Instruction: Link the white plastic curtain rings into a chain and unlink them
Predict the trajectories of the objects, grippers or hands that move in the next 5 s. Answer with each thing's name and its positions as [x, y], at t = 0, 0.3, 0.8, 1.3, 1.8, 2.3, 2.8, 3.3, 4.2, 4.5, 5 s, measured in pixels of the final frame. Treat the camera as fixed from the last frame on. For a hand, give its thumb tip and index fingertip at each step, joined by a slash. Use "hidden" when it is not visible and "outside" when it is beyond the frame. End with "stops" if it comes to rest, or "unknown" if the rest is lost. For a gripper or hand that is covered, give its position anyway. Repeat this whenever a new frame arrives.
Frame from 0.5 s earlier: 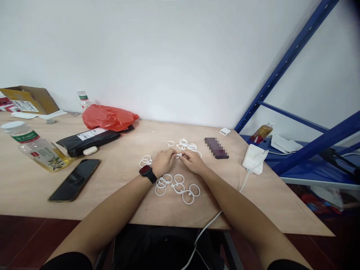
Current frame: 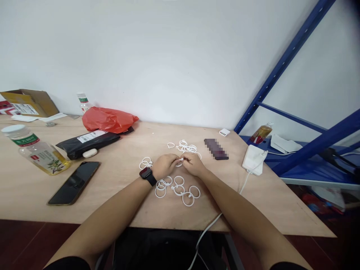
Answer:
white plastic curtain ring: [179, 181] [179, 181] [180, 180] [174, 160] [178, 161] [179, 163] [179, 162] [180, 163] hidden hidden hidden
white plastic curtain ring: hidden hidden hidden hidden hidden hidden hidden hidden [163, 159] [171, 160] [174, 161]
left hand: [179, 160]/[180, 163] [180, 159]/[182, 161] [178, 176]/[181, 173] [170, 156]/[171, 158] [177, 160]/[179, 159] [180, 160]/[178, 164] [180, 161]/[177, 164] [182, 164]/[179, 167] [161, 159]/[164, 157] [168, 158]/[173, 155] [173, 161]/[172, 162]
right hand: [182, 160]/[181, 163] [185, 158]/[181, 162] [189, 151]/[186, 146] [179, 163]/[173, 160] [178, 159]/[177, 161] [181, 161]/[179, 162] [181, 161]/[179, 163] [184, 162]/[181, 165] [181, 163]/[173, 160] stops

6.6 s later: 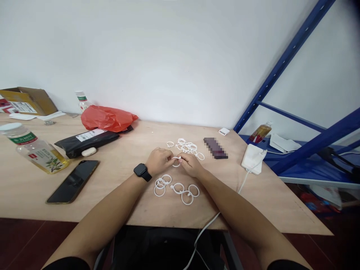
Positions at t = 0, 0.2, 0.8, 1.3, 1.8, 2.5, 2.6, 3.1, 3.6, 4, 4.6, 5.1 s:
white plastic curtain ring: [176, 162] [176, 161] [180, 159] [182, 157] hidden hidden hidden hidden hidden hidden hidden hidden
white plastic curtain ring: [159, 168] [159, 168] [159, 168] [159, 168] [170, 162] [176, 162] [176, 162] [176, 154] hidden hidden hidden hidden
white plastic curtain ring: hidden hidden hidden [148, 168] hidden hidden hidden hidden [149, 167] [173, 161] [176, 160] [177, 159]
left hand: [175, 159]/[171, 160] [178, 160]/[172, 161] [181, 160]/[176, 162] [160, 158]/[161, 157] [171, 159]/[169, 160] [175, 157]/[177, 155] [174, 158]/[176, 156] [170, 156]/[175, 149] [150, 166]/[150, 163] [171, 157]/[169, 159] [174, 156]/[173, 158] [175, 160]/[175, 161]
right hand: [178, 159]/[177, 163] [179, 159]/[178, 162] [184, 160]/[179, 162] [191, 151]/[185, 142] [176, 163]/[167, 160] [177, 158]/[174, 158] [176, 158]/[173, 158] [178, 155]/[175, 154] [183, 152]/[181, 148] [176, 157]/[174, 154] [178, 157]/[174, 156] [181, 159]/[175, 159]

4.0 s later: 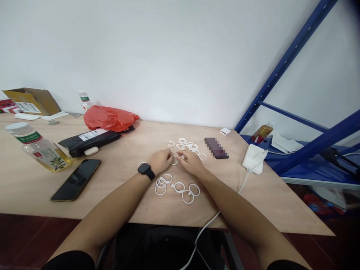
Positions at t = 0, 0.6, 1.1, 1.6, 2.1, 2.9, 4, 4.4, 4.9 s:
white plastic curtain ring: [174, 160] [177, 159] [178, 158] [178, 161] [182, 156] hidden hidden hidden hidden
white plastic curtain ring: [142, 166] [142, 166] [142, 166] [142, 166] [142, 166] [166, 163] [174, 158] hidden hidden
white plastic curtain ring: [161, 182] [161, 182] [161, 182] [161, 182] [161, 182] [161, 182] [161, 182] [161, 182] [171, 162]
left hand: [172, 157]/[170, 158] [175, 155]/[174, 158] [177, 159]/[176, 161] [176, 163]/[173, 165] [155, 154]/[149, 152] [170, 154]/[167, 157] [174, 159]/[176, 158] [169, 157]/[174, 149] [170, 161]/[169, 161]
right hand: [177, 157]/[175, 154] [179, 156]/[175, 155] [182, 158]/[176, 158] [183, 159]/[176, 161] [186, 150]/[183, 144] [177, 157]/[175, 155] [177, 159]/[174, 160] [184, 150]/[182, 150] [176, 162]/[173, 159]

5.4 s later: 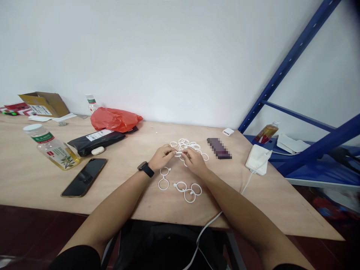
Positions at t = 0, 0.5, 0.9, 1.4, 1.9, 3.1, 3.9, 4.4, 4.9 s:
white plastic curtain ring: [164, 171] [164, 171] [164, 171] [164, 171] [165, 170] [181, 162] hidden hidden hidden
white plastic curtain ring: [164, 184] [164, 184] [164, 184] [164, 184] [164, 184] [164, 184] [169, 169] [178, 162] [179, 160]
left hand: [176, 151]/[178, 153] [177, 155]/[181, 154] [172, 155]/[180, 152] [172, 154]/[179, 153] [166, 170]/[167, 170] [179, 161]/[181, 161] [169, 165]/[168, 166] [180, 157]/[179, 156] [177, 158]/[180, 156]
right hand: [183, 154]/[181, 154] [182, 154]/[181, 155] [180, 156]/[179, 157] [178, 160]/[177, 161] [183, 155]/[184, 154] [184, 160]/[180, 162] [180, 158]/[177, 155] [180, 159]/[177, 160] [180, 158]/[177, 158]

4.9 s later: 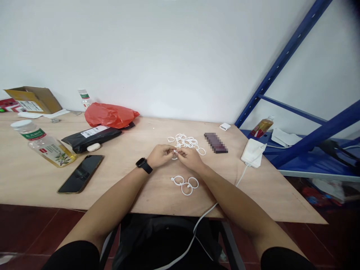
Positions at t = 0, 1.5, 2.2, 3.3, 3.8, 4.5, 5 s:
white plastic curtain ring: [179, 180] [177, 170] [176, 152] [175, 157] [177, 149] hidden hidden
white plastic curtain ring: [193, 182] [193, 182] [193, 182] [193, 182] [193, 182] [181, 165] [174, 157]
white plastic curtain ring: [187, 189] [187, 189] [187, 189] [187, 189] [187, 189] [178, 168] [172, 162]
left hand: [173, 153]/[177, 151] [175, 169]/[175, 170] [174, 149]/[174, 145] [173, 156]/[176, 155] [175, 152]/[179, 147] [180, 171]/[178, 167] [175, 159]/[171, 162]
right hand: [177, 154]/[174, 154] [179, 151]/[177, 152] [178, 153]/[174, 152] [177, 155]/[178, 158] [182, 148]/[182, 148] [182, 150]/[180, 149] [180, 156]/[174, 152]

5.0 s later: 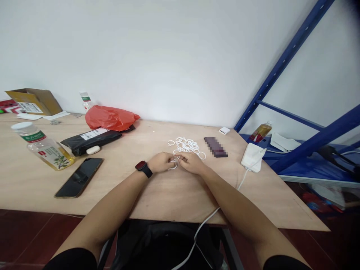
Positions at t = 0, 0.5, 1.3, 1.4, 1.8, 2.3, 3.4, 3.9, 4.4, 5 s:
white plastic curtain ring: [174, 161] [172, 159] [173, 160] [174, 160] [177, 153] hidden hidden hidden hidden hidden
white plastic curtain ring: [172, 166] [168, 162] [169, 161] [169, 162] [169, 162] [174, 159] [177, 157] [179, 160] [181, 155] hidden
left hand: [175, 163]/[171, 166] [169, 153]/[166, 160] [170, 154]/[165, 159] [170, 154]/[166, 160] [173, 149]/[171, 158] [174, 160]/[174, 161] [177, 156]/[173, 162] [179, 159]/[174, 165] [180, 155]/[175, 162] [186, 165]/[180, 141]
right hand: [180, 160]/[174, 156] [173, 164]/[170, 159] [178, 160]/[173, 161] [178, 160]/[174, 162] [184, 153]/[178, 149] [181, 155]/[177, 151] [180, 155]/[175, 152] [182, 158]/[176, 159] [184, 153]/[178, 150] [182, 148]/[186, 139]

